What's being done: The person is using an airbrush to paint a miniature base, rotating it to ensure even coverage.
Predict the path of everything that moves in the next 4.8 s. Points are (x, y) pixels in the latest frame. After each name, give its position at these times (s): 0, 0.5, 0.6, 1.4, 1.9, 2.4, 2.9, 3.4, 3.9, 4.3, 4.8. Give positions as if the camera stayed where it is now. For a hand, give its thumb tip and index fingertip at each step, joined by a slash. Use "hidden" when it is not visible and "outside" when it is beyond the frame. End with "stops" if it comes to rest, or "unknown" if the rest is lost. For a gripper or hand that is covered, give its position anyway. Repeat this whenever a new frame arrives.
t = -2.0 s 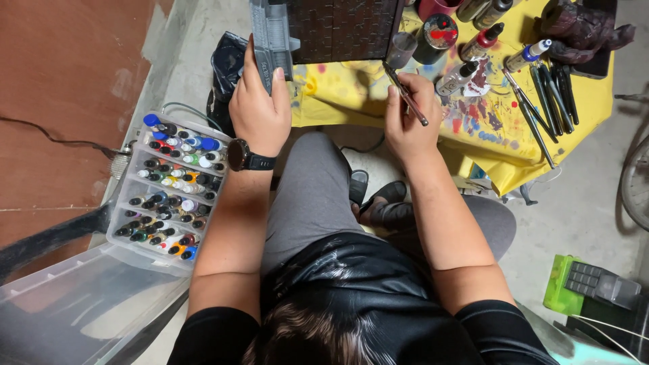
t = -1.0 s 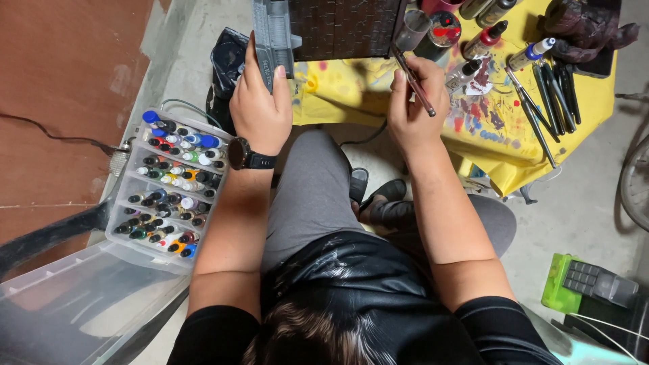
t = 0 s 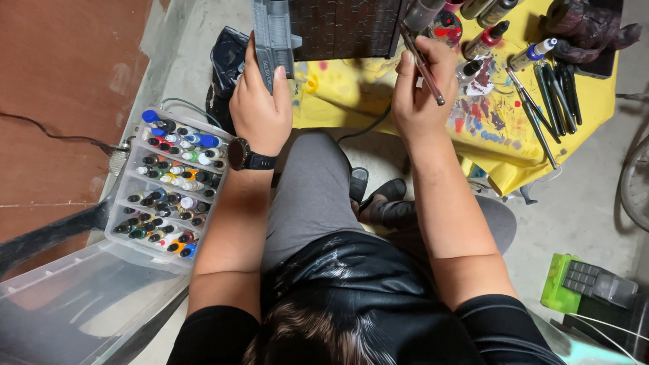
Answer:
red-handled airbrush with paint cup: (417, 56) (419, 53) (418, 52) (410, 46) (405, 56) (402, 64) (396, 76) (392, 85) stops
right hand: (409, 56)/(421, 43) (414, 53)/(427, 33) (411, 52)/(423, 34) (402, 50)/(414, 34) (398, 57)/(408, 44) (395, 65)/(403, 52) (391, 77)/(400, 64) (387, 88)/(395, 75) stops

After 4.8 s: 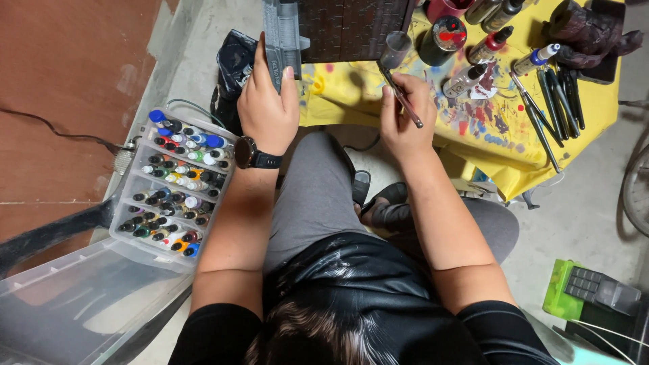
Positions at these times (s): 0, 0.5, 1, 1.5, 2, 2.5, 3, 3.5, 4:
red-handled airbrush with paint cup: (394, 87) (399, 84) (400, 78) (404, 69) (410, 58) (405, 57) (400, 61) (393, 74) (389, 82)
right hand: (389, 91)/(398, 77) (392, 87)/(401, 73) (394, 81)/(403, 67) (397, 71)/(406, 58) (401, 59)/(412, 44) (396, 58)/(406, 45) (391, 62)/(401, 49) (386, 74)/(396, 60) (381, 84)/(390, 72)

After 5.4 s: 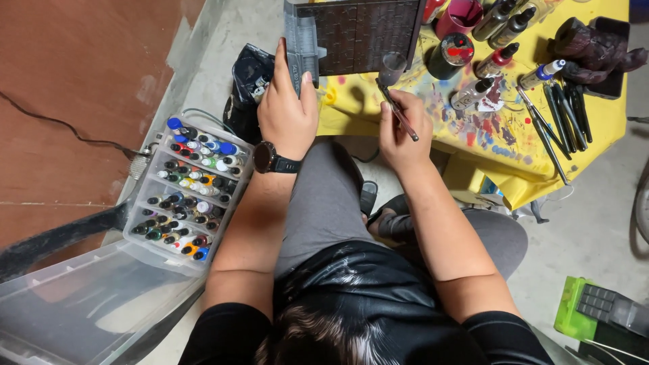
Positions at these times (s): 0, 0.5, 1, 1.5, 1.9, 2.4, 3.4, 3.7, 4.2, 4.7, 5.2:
red-handled airbrush with paint cup: (391, 102) (391, 103) (395, 92) (398, 83) (401, 76) (405, 62) (390, 83) (385, 94) (381, 103) (387, 105) (397, 124)
left hand: (306, 76)/(280, 43) (306, 77)/(280, 44) (306, 79)/(280, 45) (306, 79)/(279, 47) (307, 80)/(280, 47) (307, 80)/(279, 48) (306, 80)/(279, 47) (307, 79)/(280, 47) (306, 80)/(280, 47) (307, 80)/(283, 45) (305, 97)/(283, 63)
right hand: (386, 107)/(395, 94) (386, 107)/(394, 94) (389, 95)/(399, 82) (392, 85)/(401, 73) (394, 77)/(404, 64) (396, 63)/(407, 52) (383, 87)/(391, 74) (378, 96)/(388, 84) (376, 105)/(384, 93) (378, 105)/(387, 87) (388, 123)/(394, 110)

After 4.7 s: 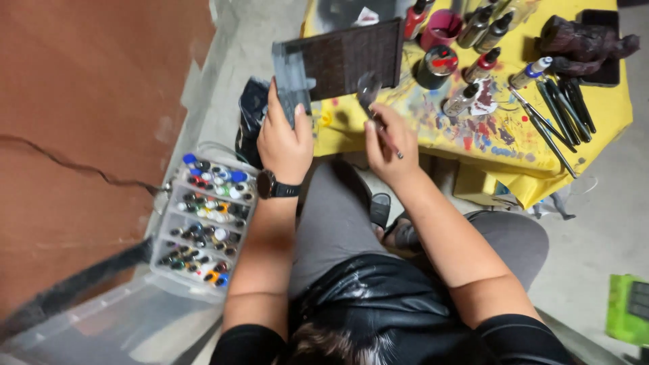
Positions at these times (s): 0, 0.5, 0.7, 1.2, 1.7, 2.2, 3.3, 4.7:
red-handled airbrush with paint cup: (376, 123) (390, 139) (388, 136) (379, 128) (372, 123) (373, 122) (372, 107) (366, 89)
left hand: (299, 108)/(274, 81) (300, 124)/(275, 97) (300, 121)/(273, 94) stops
right hand: (368, 123)/(374, 106) (381, 139)/(385, 126) (379, 135)/(383, 121) (371, 126)/(374, 113) (365, 125)/(371, 115) (365, 122)/(370, 112) (365, 106)/(371, 97) (359, 93)/(367, 79)

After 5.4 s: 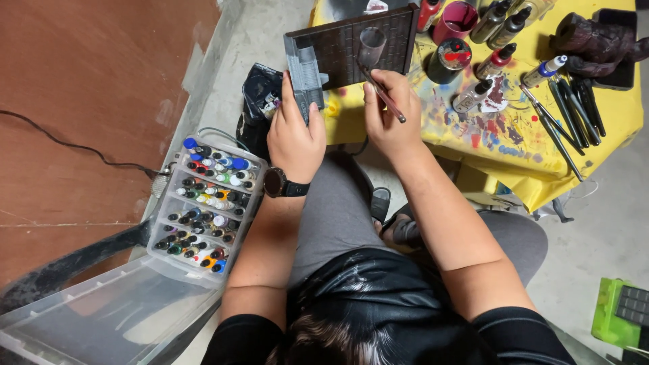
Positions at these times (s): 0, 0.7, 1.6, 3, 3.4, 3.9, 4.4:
red-handled airbrush with paint cup: (376, 85) (373, 99) (367, 110) (372, 81) (365, 92) (360, 112) (357, 109)
right hand: (369, 88)/(378, 74) (365, 100)/(372, 91) (360, 111)/(367, 103) (363, 83)/(373, 69) (357, 94)/(365, 81) (355, 115)/(361, 104) (351, 113)/(358, 101)

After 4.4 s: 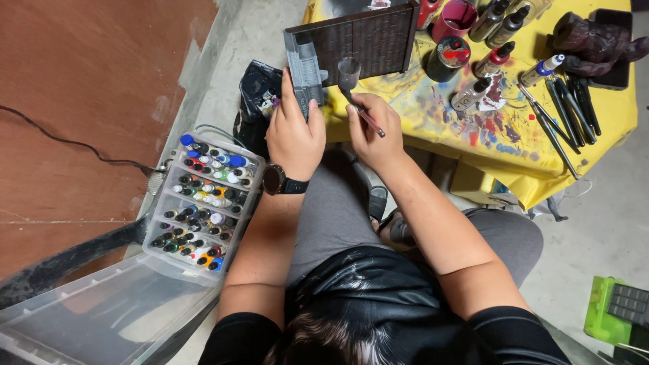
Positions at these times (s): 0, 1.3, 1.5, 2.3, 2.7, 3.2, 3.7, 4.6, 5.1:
gray miniature base with dark brick wall: (341, 50) (340, 50) (341, 50) (340, 49) (344, 50) (356, 49) (348, 56) (313, 37) (311, 49)
red-handled airbrush with paint cup: (356, 105) (356, 112) (366, 91) (364, 84) (391, 121) (421, 148) (434, 158) (450, 161) (447, 163)
left hand: (312, 104)/(284, 73) (312, 104)/(283, 74) (309, 102)/(283, 71) (309, 102)/(284, 72) (312, 104)/(287, 74) (329, 100)/(296, 73) (308, 89)/(288, 78) (307, 96)/(312, 88) (335, 110)/(321, 101)
right hand: (350, 109)/(357, 98) (352, 114)/(356, 102) (357, 90)/(361, 73) (354, 82)/(361, 71) (381, 117)/(388, 101) (413, 145)/(419, 132) (428, 155)/(434, 144) (441, 158)/(449, 145) (439, 160)/(447, 147)

